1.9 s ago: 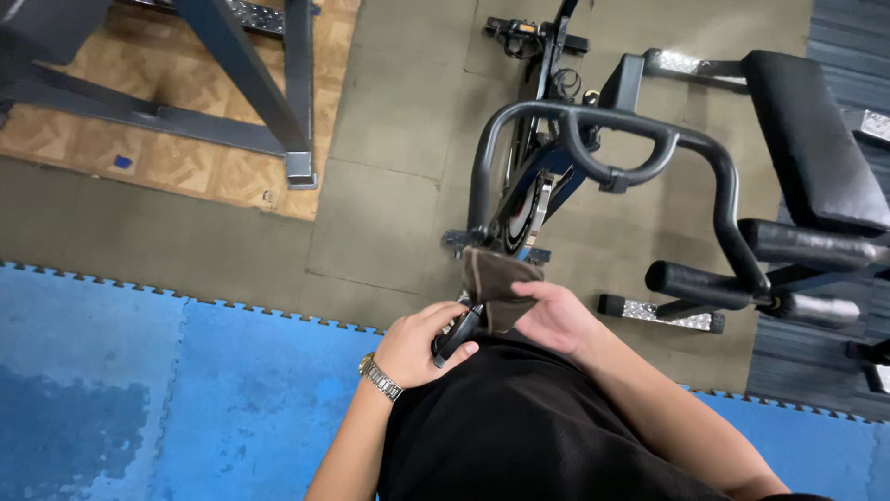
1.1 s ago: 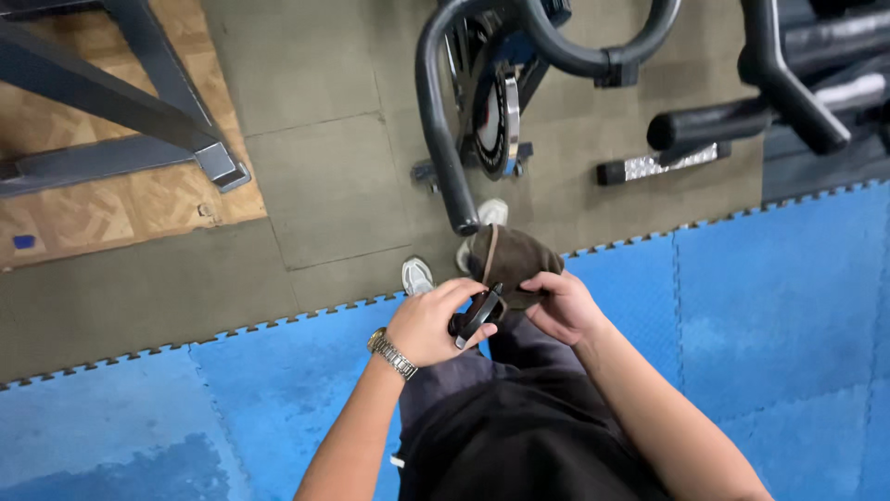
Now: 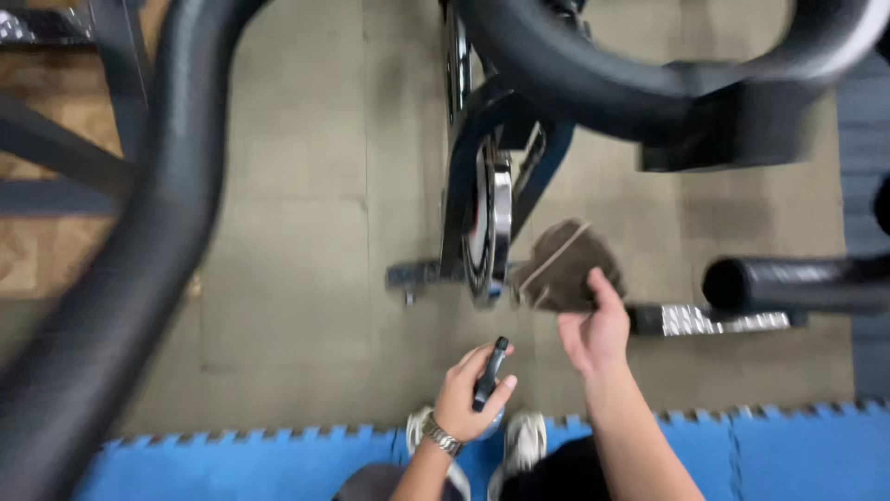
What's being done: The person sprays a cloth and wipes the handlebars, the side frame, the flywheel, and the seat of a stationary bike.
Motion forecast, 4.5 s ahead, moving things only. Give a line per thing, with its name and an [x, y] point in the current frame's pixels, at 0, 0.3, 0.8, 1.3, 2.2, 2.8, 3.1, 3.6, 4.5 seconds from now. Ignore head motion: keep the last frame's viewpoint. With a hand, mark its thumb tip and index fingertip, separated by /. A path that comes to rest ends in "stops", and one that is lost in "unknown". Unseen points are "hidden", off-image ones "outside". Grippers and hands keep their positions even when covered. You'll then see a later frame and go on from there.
blue spray bottle with black trigger: [488, 385] [462, 313] [461, 291] [461, 288] [472, 280] [459, 277] [448, 273] [449, 257] [426, 262]
brown cleaning cloth: [565, 269] [554, 98] [563, 138] [592, 127] [568, 144] [564, 79] [542, 109] [485, 134] [477, 105]
left hand: [510, 381]/[509, 354] [481, 309]/[481, 279] [479, 284]/[479, 257] [480, 289]/[474, 259] [490, 277]/[484, 250] [478, 275]/[468, 249] [469, 272]/[457, 246] [467, 255]/[459, 229] [442, 256]/[431, 230]
right hand: [595, 275]/[585, 256] [556, 133]/[573, 99] [541, 175]/[567, 143] [550, 168]/[572, 130] [549, 171]/[577, 139] [527, 126]/[550, 82] [507, 166]/[498, 137] [475, 180]/[446, 167] [439, 177]/[456, 167]

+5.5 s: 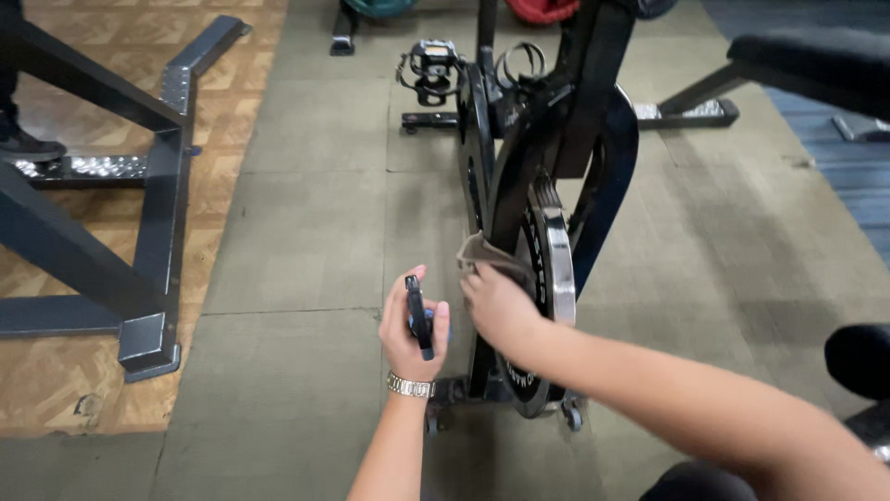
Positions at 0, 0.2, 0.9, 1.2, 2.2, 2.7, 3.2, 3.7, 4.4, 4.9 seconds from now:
blue spray bottle with black trigger: [423, 319] [424, 323] [456, 322] [474, 323] [566, 404] [573, 400] [543, 374] [495, 358] [480, 360] [487, 356]
brown cleaning cloth: [489, 260] [515, 212] [558, 219] [572, 325] [628, 303] [610, 308] [728, 204] [565, 336] [583, 317] hidden
left hand: [443, 311]/[425, 284] [446, 317]/[429, 289] [481, 316]/[466, 286] [494, 320]/[479, 288] [607, 421]/[591, 379] [611, 410]/[587, 378] [581, 371]/[572, 336] [518, 350]/[508, 321] [502, 350]/[493, 324] [513, 352]/[501, 325]
right hand: [472, 320]/[474, 308] [491, 279]/[490, 268] [570, 279]/[554, 240] [594, 379]/[576, 339] [639, 279]/[630, 275] [636, 286]/[598, 290] [705, 215]/[756, 187] [564, 373]/[544, 364] [567, 294]/[565, 308] unknown

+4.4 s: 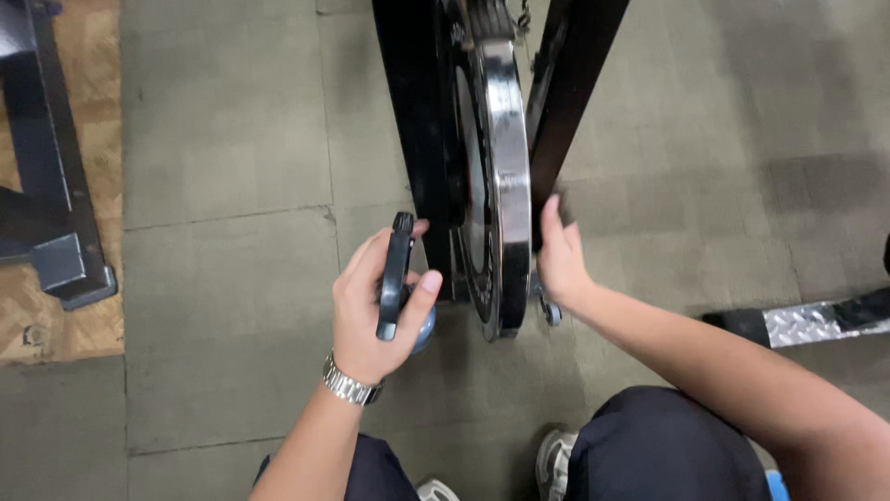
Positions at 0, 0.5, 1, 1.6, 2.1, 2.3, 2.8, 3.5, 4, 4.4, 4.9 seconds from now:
blue spray bottle with black trigger: [403, 295] [410, 291] [402, 281] [319, 272] [283, 275] [286, 274] [284, 269] [252, 253] [250, 255] [260, 257] [286, 261]
brown cleaning cloth: [562, 212] hidden hidden outside outside [376, 7] outside [416, 148] [425, 198] [435, 167] [435, 290]
left hand: [433, 279]/[422, 241] [445, 285]/[432, 243] [442, 280]/[426, 230] [315, 252]/[304, 210] [283, 254]/[305, 245] [290, 251]/[315, 257] [295, 245]/[313, 248] [242, 227]/[222, 198] [235, 228]/[214, 200] [251, 233]/[225, 201] [300, 236]/[268, 200]

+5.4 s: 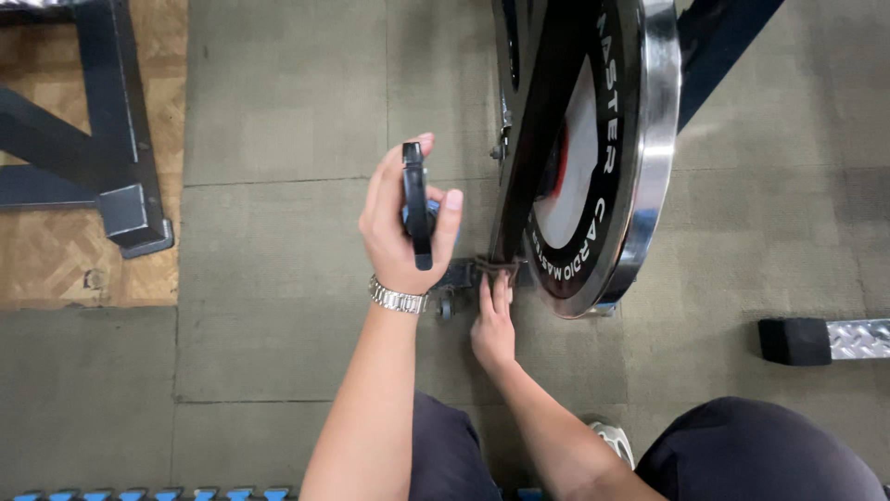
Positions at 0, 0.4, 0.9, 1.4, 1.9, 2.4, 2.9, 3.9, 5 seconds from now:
blue spray bottle with black trigger: [420, 216] [437, 211] [306, 239] [331, 276] [494, 305] [499, 268] [486, 270] [484, 304] [545, 323]
brown cleaning cloth: [495, 271] [445, 304] [450, 254] [491, 297] [600, 163] [671, 149] [654, 150] [618, 216] [718, 188]
left hand: [456, 198]/[430, 156] [476, 194]/[447, 143] [370, 228]/[299, 150] [408, 261]/[364, 182] [582, 327]/[582, 248] [579, 283]/[564, 262] [583, 302]/[577, 213] [499, 302]/[554, 201] [607, 295]/[657, 218]
right hand: [487, 317]/[487, 280] [451, 281]/[445, 253] [462, 209]/[437, 218] [507, 293]/[471, 249] [679, 151]/[631, 100] [778, 119]/[741, 91] [747, 133]/[722, 139] [737, 142]/[694, 228] [821, 168]/outside

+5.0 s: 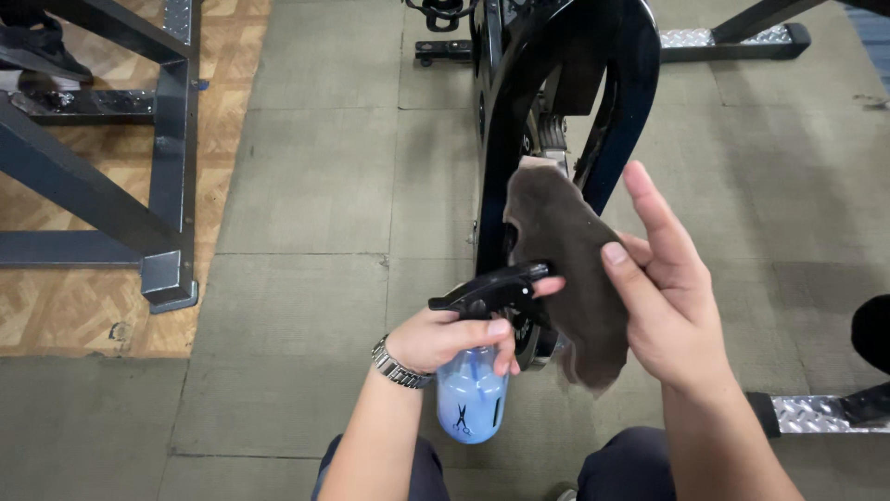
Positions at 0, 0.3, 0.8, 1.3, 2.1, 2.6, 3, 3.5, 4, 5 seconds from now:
blue spray bottle with black trigger: [476, 356] [464, 346] [486, 355] [466, 350] [469, 363] [445, 358] [434, 358] [423, 341] [421, 327] [455, 336]
brown cleaning cloth: [570, 271] [583, 271] [595, 269] [581, 270] [552, 300] [533, 288] [523, 289] [526, 264] [507, 265] [564, 225]
left hand: [510, 335]/[551, 290] [475, 321]/[539, 275] [475, 325]/[560, 287] [492, 334]/[542, 291] [520, 362]/[496, 372] [493, 342]/[515, 287] [481, 352]/[502, 287] [470, 339]/[488, 282] [465, 325]/[479, 266] [497, 332]/[498, 296]
right hand: [613, 262]/[638, 179] [643, 248]/[668, 179] [623, 262]/[646, 167] [612, 258]/[653, 164] [577, 278]/[583, 297] [565, 261]/[560, 263] [559, 271]/[534, 272] [570, 261]/[574, 219] [551, 287]/[558, 267] [629, 215]/[575, 192]

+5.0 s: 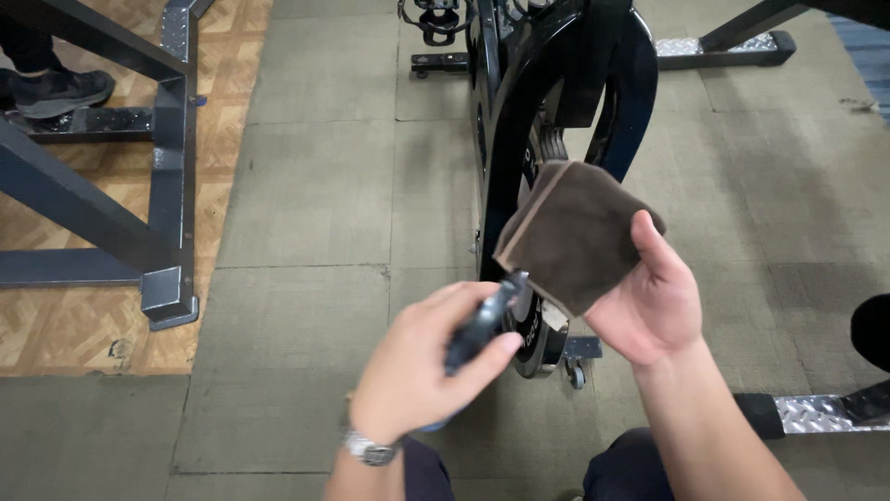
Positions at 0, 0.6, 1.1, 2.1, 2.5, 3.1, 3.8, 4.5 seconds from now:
blue spray bottle with black trigger: [470, 348] [511, 348] [492, 330] [481, 334] [495, 326] [496, 325] [490, 316] [475, 314]
brown cleaning cloth: [573, 237] [581, 230] [783, 111] [605, 227] [638, 177] [640, 123] [666, 22] [494, 101]
left hand: [511, 344]/[511, 307] [527, 362]/[524, 331] [516, 338]/[513, 299] [509, 344]/[503, 311] [522, 332]/[522, 305] [521, 334]/[523, 301] [516, 320]/[514, 291] [507, 318]/[508, 286]
right hand: [637, 226]/[582, 205] [658, 220]/[606, 199] [786, 136]/[831, 77] [593, 243]/[612, 207] [625, 196]/[643, 156] [608, 176]/[644, 123] [652, 46]/outside [503, 182]/[464, 143]

